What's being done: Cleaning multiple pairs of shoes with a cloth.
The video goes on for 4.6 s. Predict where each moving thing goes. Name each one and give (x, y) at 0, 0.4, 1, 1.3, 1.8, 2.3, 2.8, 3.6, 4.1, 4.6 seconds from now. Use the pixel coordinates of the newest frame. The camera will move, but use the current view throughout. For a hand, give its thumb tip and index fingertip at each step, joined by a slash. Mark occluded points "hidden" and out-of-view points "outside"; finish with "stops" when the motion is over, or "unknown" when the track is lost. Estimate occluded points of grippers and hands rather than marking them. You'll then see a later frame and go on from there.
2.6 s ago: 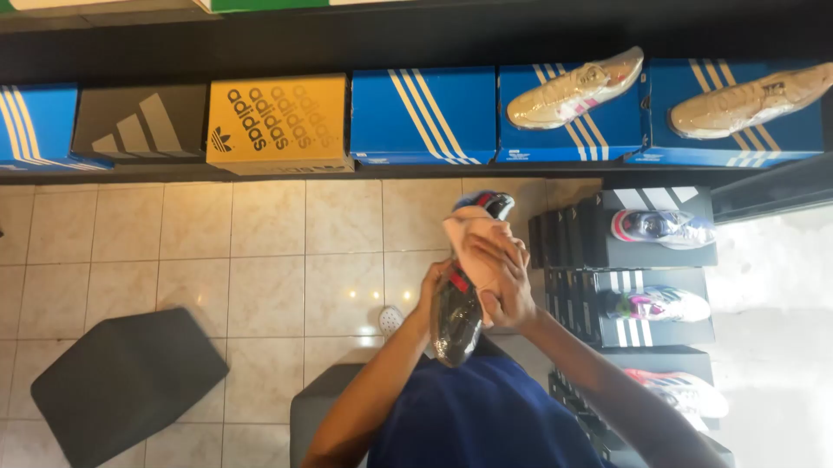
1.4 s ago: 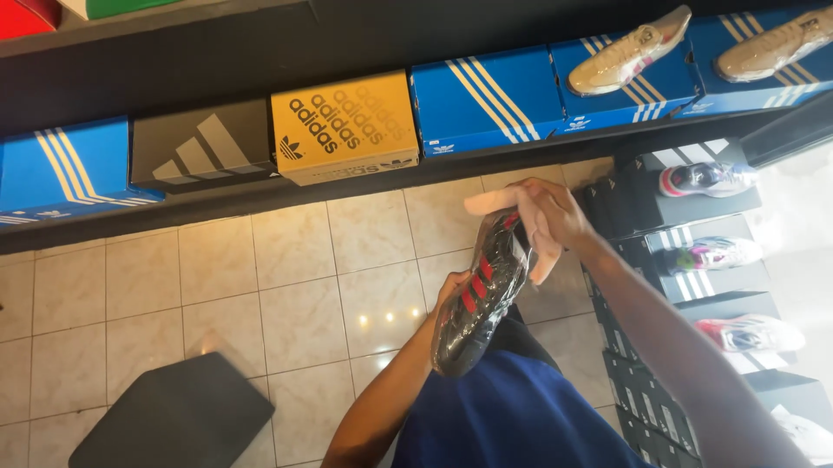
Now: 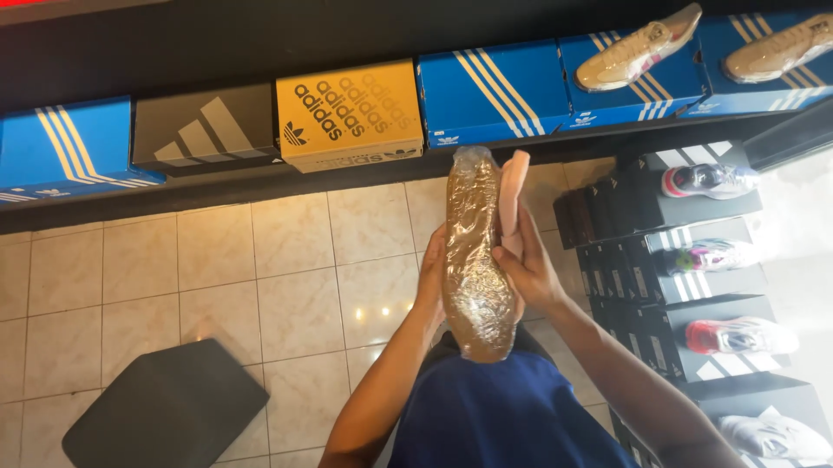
pink cleaning cloth: (513, 195) (454, 284) (478, 249) (531, 241) (633, 329) (624, 266) (473, 161) (396, 128) (407, 193) (418, 200)
black sneaker with red stripes: (475, 255) (472, 252) (488, 290) (507, 291) (536, 110) (516, 80) (506, 82) stops
yellow adidas shoebox: (349, 114) (349, 114) (349, 114) (349, 114) (349, 114) (349, 114) (349, 114) (349, 114) (369, 128) (367, 103)
left hand: (456, 237)/(460, 217) (444, 237)/(493, 243) (481, 267)/(482, 261) (502, 272)/(506, 257) (519, 129)/(513, 98) (517, 102)/(516, 63) (384, 231)/(383, 206) (331, 310)/(336, 306) (344, 186)/(353, 196) (322, 122)/(334, 142)
right hand: (491, 245)/(505, 190) (475, 322)/(444, 295) (476, 268)/(461, 253) (532, 219)/(528, 225) (622, 287)/(609, 285) (616, 245)/(599, 245) (482, 155)/(485, 155) (368, 140)/(378, 109) (416, 193)/(419, 190) (411, 168)/(416, 165)

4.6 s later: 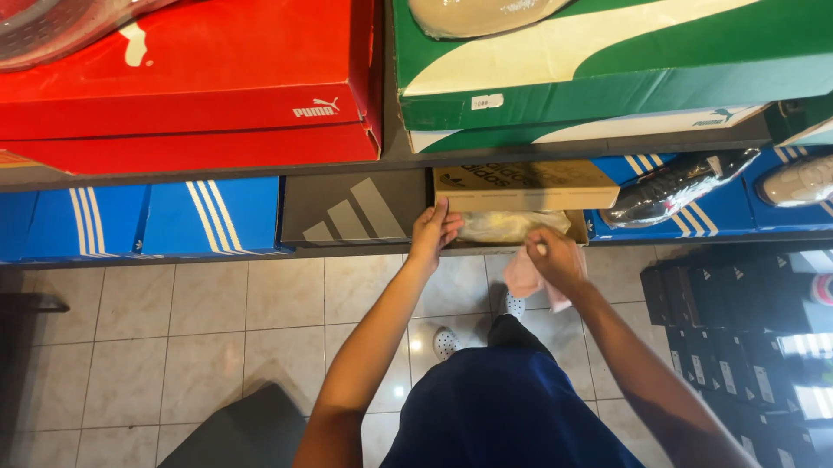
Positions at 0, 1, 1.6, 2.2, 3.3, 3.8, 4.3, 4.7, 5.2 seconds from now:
pink cleaning cloth: (531, 276) (536, 231) (572, 286) (586, 358) (577, 392) (565, 323) (598, 347) (551, 370) (510, 367)
yellow adidas shoebox: (518, 195) (513, 197) (513, 184) (508, 197) (498, 186) stops
white sneaker with yellow stripes: hidden hidden (562, 237) (601, 297) (527, 298) (551, 309) (560, 328) (496, 325) (506, 346)
left hand: (443, 196)/(448, 212) (432, 171)/(440, 186) (434, 182)/(441, 193) (487, 250)/(501, 217) (499, 284)/(518, 275) (537, 296)/(533, 281) (527, 314)/(534, 293) (479, 313)/(512, 307) (486, 326)/(508, 336)
right hand: (526, 242)/(530, 239) (527, 200)/(537, 208) (585, 259)/(601, 235) (600, 324)/(639, 303) (551, 359)/(542, 341) (560, 344)/(582, 305) (562, 372)/(564, 330) (547, 395)/(533, 367) (522, 381)/(501, 355)

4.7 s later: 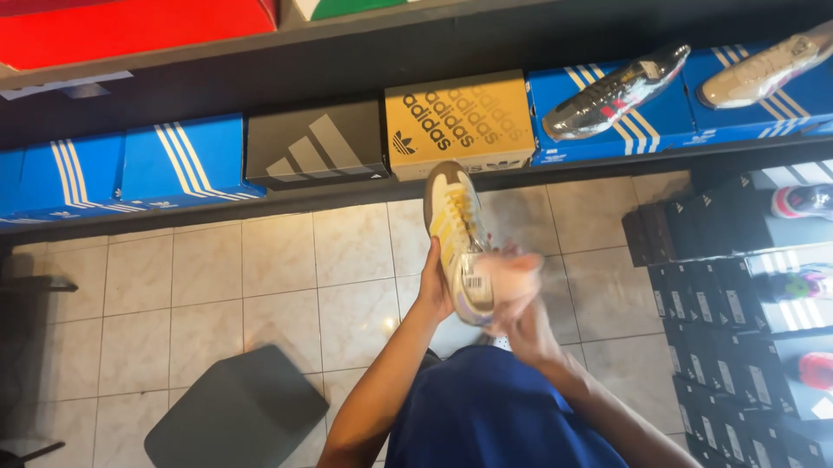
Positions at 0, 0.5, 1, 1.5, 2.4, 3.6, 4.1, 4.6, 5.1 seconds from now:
pink cleaning cloth: (510, 279) (467, 273) (460, 281) (496, 242) (436, 282) (555, 272) (572, 261) (565, 250) (505, 247)
white sneaker with yellow stripes: (459, 243) (469, 267) (477, 302) (453, 249) (438, 251) (467, 132) (466, 75) (463, 94) (462, 100)
left hand: (441, 229)/(476, 229) (452, 247)/(476, 260) (462, 268)/(476, 273) (437, 239)/(453, 234) (421, 236)/(462, 251) (454, 155)/(475, 122) (474, 108)/(495, 96) (465, 120)/(462, 82) (366, 180)/(375, 170)
right hand: (505, 301)/(494, 280) (478, 284)/(459, 262) (469, 276)/(447, 265) (494, 275)/(498, 246) (447, 316)/(423, 274) (573, 253)/(561, 267) (597, 244)/(578, 254) (585, 229)/(571, 243) (518, 218)/(505, 230)

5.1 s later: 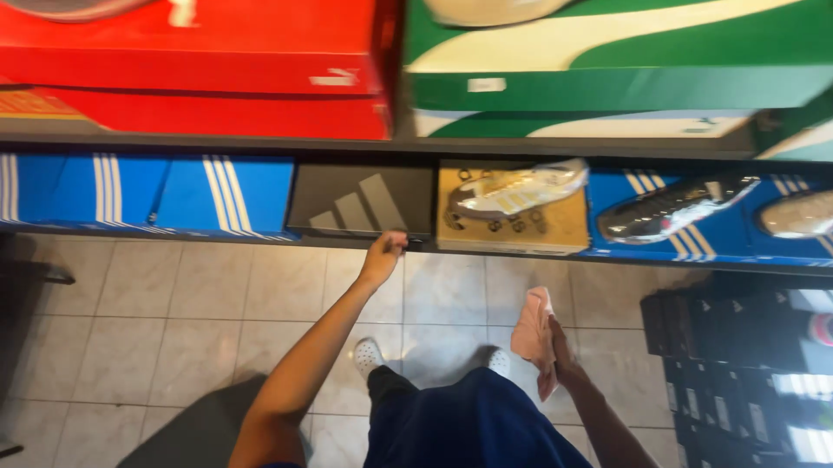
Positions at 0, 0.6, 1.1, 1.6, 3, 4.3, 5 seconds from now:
pink cleaning cloth: (534, 334) (408, 332) (409, 294) (409, 221) (442, 405) (344, 403) (293, 370)
black adidas shoebox: (362, 203) (379, 201) (359, 202) (352, 213) (359, 203) stops
black sneaker with white stripes: hidden hidden hidden (378, 204) (451, 322) (387, 387) (313, 417)
left hand: (398, 245)/(408, 236) (357, 232)/(367, 237) (333, 185)/(355, 200) (315, 155)/(331, 162) (384, 286)/(395, 287) (366, 357)/(392, 361) (317, 389)/(341, 399)
right hand: (551, 309)/(534, 313) (419, 308)/(412, 334) (413, 270)/(413, 271) (399, 197)/(407, 181) (456, 372)/(477, 366) (354, 450)/(336, 427) (279, 404)/(277, 386)

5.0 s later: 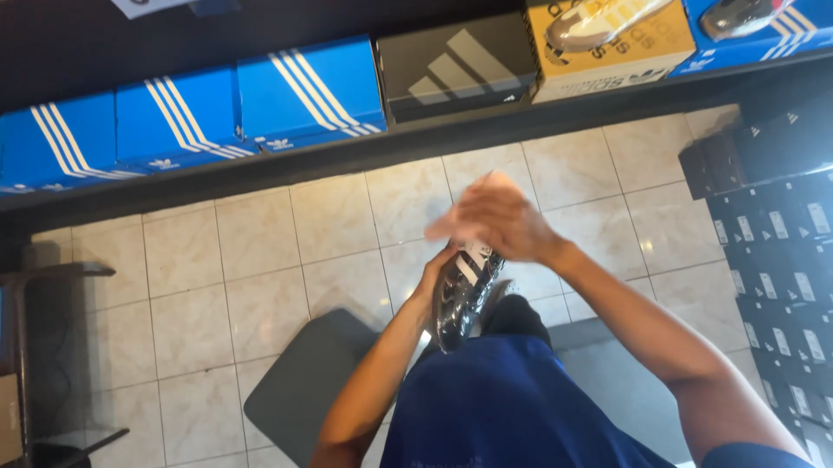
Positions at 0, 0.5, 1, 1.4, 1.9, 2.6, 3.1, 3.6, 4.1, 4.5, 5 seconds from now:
pink cleaning cloth: (471, 208) (476, 178) (493, 265) (477, 270) (424, 298) (476, 196) (485, 249) (486, 306) (424, 263) (451, 183) (465, 188)
black sneaker with white stripes: (469, 276) (460, 268) (456, 233) (430, 241) (453, 251) (456, 277) (454, 251) (447, 252) (438, 237) (442, 274) (448, 272)
left hand: (468, 248)/(490, 255) (448, 255)/(464, 242) (431, 225)/(410, 195) (392, 222)/(452, 211) (432, 231)/(443, 236) (457, 240)/(459, 227) (417, 226)/(430, 214) (427, 230)/(439, 216) (420, 237)/(445, 234) (432, 243)/(454, 240) (432, 254)/(445, 243)
right hand: (468, 240)/(453, 232) (500, 188)/(492, 186) (449, 311)/(491, 245) (469, 312)/(476, 275) (446, 321)/(423, 301) (462, 213)/(465, 216) (475, 248)/(483, 232) (464, 284)/(464, 257) (431, 332)/(409, 300) (468, 241)/(442, 213) (467, 192)/(465, 171)

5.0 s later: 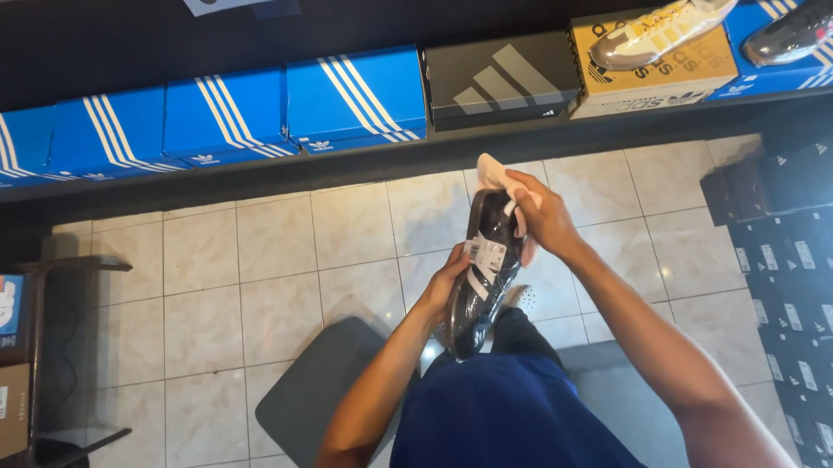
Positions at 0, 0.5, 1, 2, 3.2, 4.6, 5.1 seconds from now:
pink cleaning cloth: (508, 190) (538, 260) (542, 172) (489, 159) (402, 210) (420, 125) (414, 205)
black sneaker with white stripes: (484, 273) (508, 245) (510, 113) (523, 76) stops
blue adidas shoebox: (357, 99) (357, 99) (357, 99) (357, 99) (398, 116) (370, 113) (379, 107)
white sneaker with dark stripes: hidden hidden hidden hidden hidden (377, 100) (416, 146)
left hand: (469, 254)/(481, 244) (493, 223)/(498, 218) (515, 121)/(505, 88) (430, 123)/(432, 106) (341, 153)/(352, 160) (292, 62)/(302, 78) (308, 106)/(313, 125)
right hand: (510, 194)/(507, 173) (524, 258)/(530, 237) (547, 201)/(555, 182) (501, 176)/(498, 189) (417, 159)/(421, 190) (421, 94)/(425, 86) (439, 171)/(458, 153)

